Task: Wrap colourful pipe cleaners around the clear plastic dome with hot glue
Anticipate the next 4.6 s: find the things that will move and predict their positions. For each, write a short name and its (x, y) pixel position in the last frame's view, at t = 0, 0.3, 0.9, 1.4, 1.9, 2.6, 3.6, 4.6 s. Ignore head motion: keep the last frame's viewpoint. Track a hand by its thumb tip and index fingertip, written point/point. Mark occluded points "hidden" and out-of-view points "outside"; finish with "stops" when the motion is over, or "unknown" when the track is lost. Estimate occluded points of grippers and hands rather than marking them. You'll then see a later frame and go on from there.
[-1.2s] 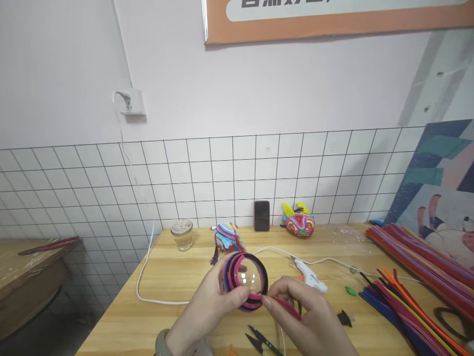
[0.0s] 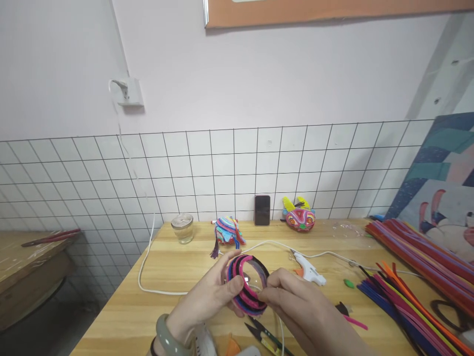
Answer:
clear plastic dome wrapped with pipe cleaners: (248, 284) (249, 282) (247, 283) (247, 281) (244, 276) (236, 270) (247, 278) (268, 263)
pink pipe cleaner: (256, 296) (256, 293) (254, 294) (254, 291) (263, 288) (252, 283) (263, 304) (309, 320)
left hand: (248, 276)/(250, 255) (258, 284)/(255, 260) (255, 282)/(252, 262) (253, 282)/(254, 264) (251, 282)/(249, 258) (241, 275)/(239, 252) (258, 295)/(254, 255) (231, 251)/(229, 235)
right hand: (275, 301)/(251, 296) (273, 296)/(252, 297) (274, 297)/(252, 296) (268, 299)/(257, 302) (258, 286)/(258, 298) (276, 295)/(255, 286) (258, 318)/(266, 249) (270, 270)/(274, 237)

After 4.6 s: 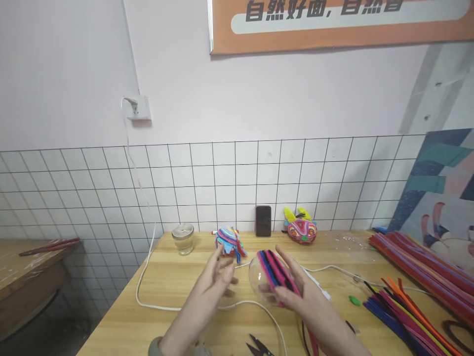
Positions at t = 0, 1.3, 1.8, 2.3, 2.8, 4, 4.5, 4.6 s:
clear plastic dome wrapped with pipe cleaners: (270, 276) (270, 275) (267, 277) (271, 271) (268, 274) (255, 288) stops
pink pipe cleaner: (313, 338) (309, 332) (305, 331) (304, 314) (300, 318) (267, 320) (256, 305) (256, 304)
left hand: (233, 263)/(230, 247) (238, 269)/(232, 280) (240, 268)/(241, 279) (238, 275)/(232, 281) (219, 255)/(220, 281) (264, 295)/(250, 252) (251, 284)/(247, 253) (250, 282)/(246, 253)
right hand: (272, 283)/(275, 249) (277, 268)/(269, 255) (272, 270)/(266, 258) (279, 263)/(260, 266) (278, 261)/(262, 265) (247, 317)/(270, 256) (259, 306)/(269, 253) (260, 305)/(269, 255)

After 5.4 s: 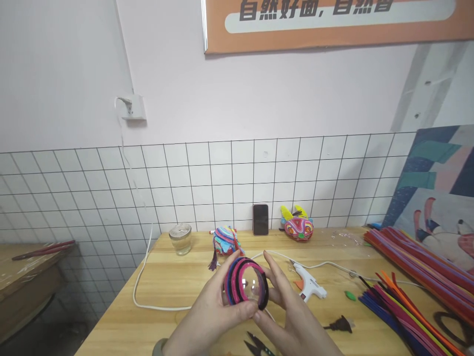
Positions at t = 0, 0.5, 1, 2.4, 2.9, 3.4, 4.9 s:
clear plastic dome wrapped with pipe cleaners: (246, 285) (247, 287) (258, 270) (245, 290) (252, 280) (250, 282) (255, 289)
pink pipe cleaner: (243, 295) (251, 307) (281, 323) (263, 317) (253, 297) (247, 294) hidden
left hand: (259, 303)/(245, 252) (261, 326)/(244, 251) (222, 255)/(227, 266) (238, 268)/(241, 253) (238, 276)/(242, 249) (256, 302)/(242, 250) (255, 305)/(257, 258)
right hand: (255, 307)/(263, 254) (256, 312)/(265, 253) (273, 278)/(274, 243) (254, 306)/(259, 264) (258, 298)/(270, 249) (256, 311)/(265, 251) (269, 291)/(259, 275)

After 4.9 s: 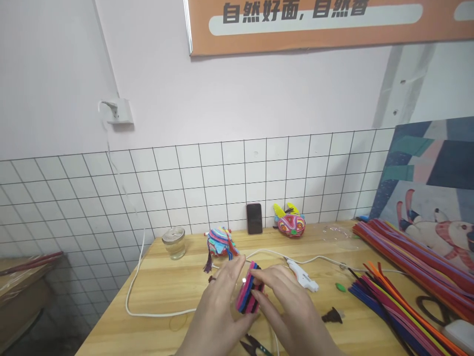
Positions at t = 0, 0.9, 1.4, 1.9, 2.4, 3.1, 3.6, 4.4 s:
clear plastic dome wrapped with pipe cleaners: (245, 289) (247, 287) (249, 288) (249, 287) (253, 297) (245, 294) (243, 286) (237, 275)
pink pipe cleaner: hidden hidden (262, 291) (261, 291) hidden hidden (258, 320) (266, 300)
left hand: (247, 305)/(247, 258) (248, 306)/(251, 260) (249, 313)/(245, 259) (250, 310)/(245, 257) (251, 329)/(248, 264) (245, 316)/(240, 256) (243, 292)/(228, 248) (230, 270)/(229, 249)
right hand: (259, 290)/(248, 275) (263, 278)/(259, 254) (271, 268)/(273, 242) (282, 255)/(284, 237) (266, 274)/(260, 257) (254, 299)/(237, 282) (288, 257)/(284, 240) (255, 298)/(254, 280)

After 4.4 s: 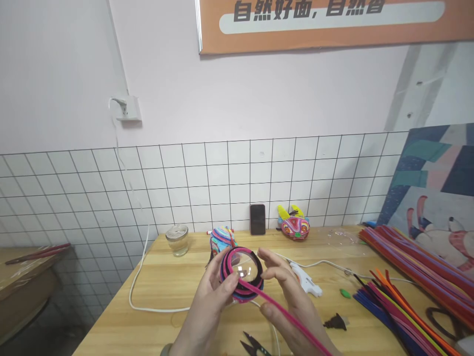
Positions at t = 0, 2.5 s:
clear plastic dome wrapped with pipe cleaners: (241, 275) (223, 284)
pink pipe cleaner: (271, 302) (234, 322)
left hand: (235, 269)/(233, 248) (200, 330)/(208, 244)
right hand: (259, 299)/(258, 281) (242, 324)/(249, 323)

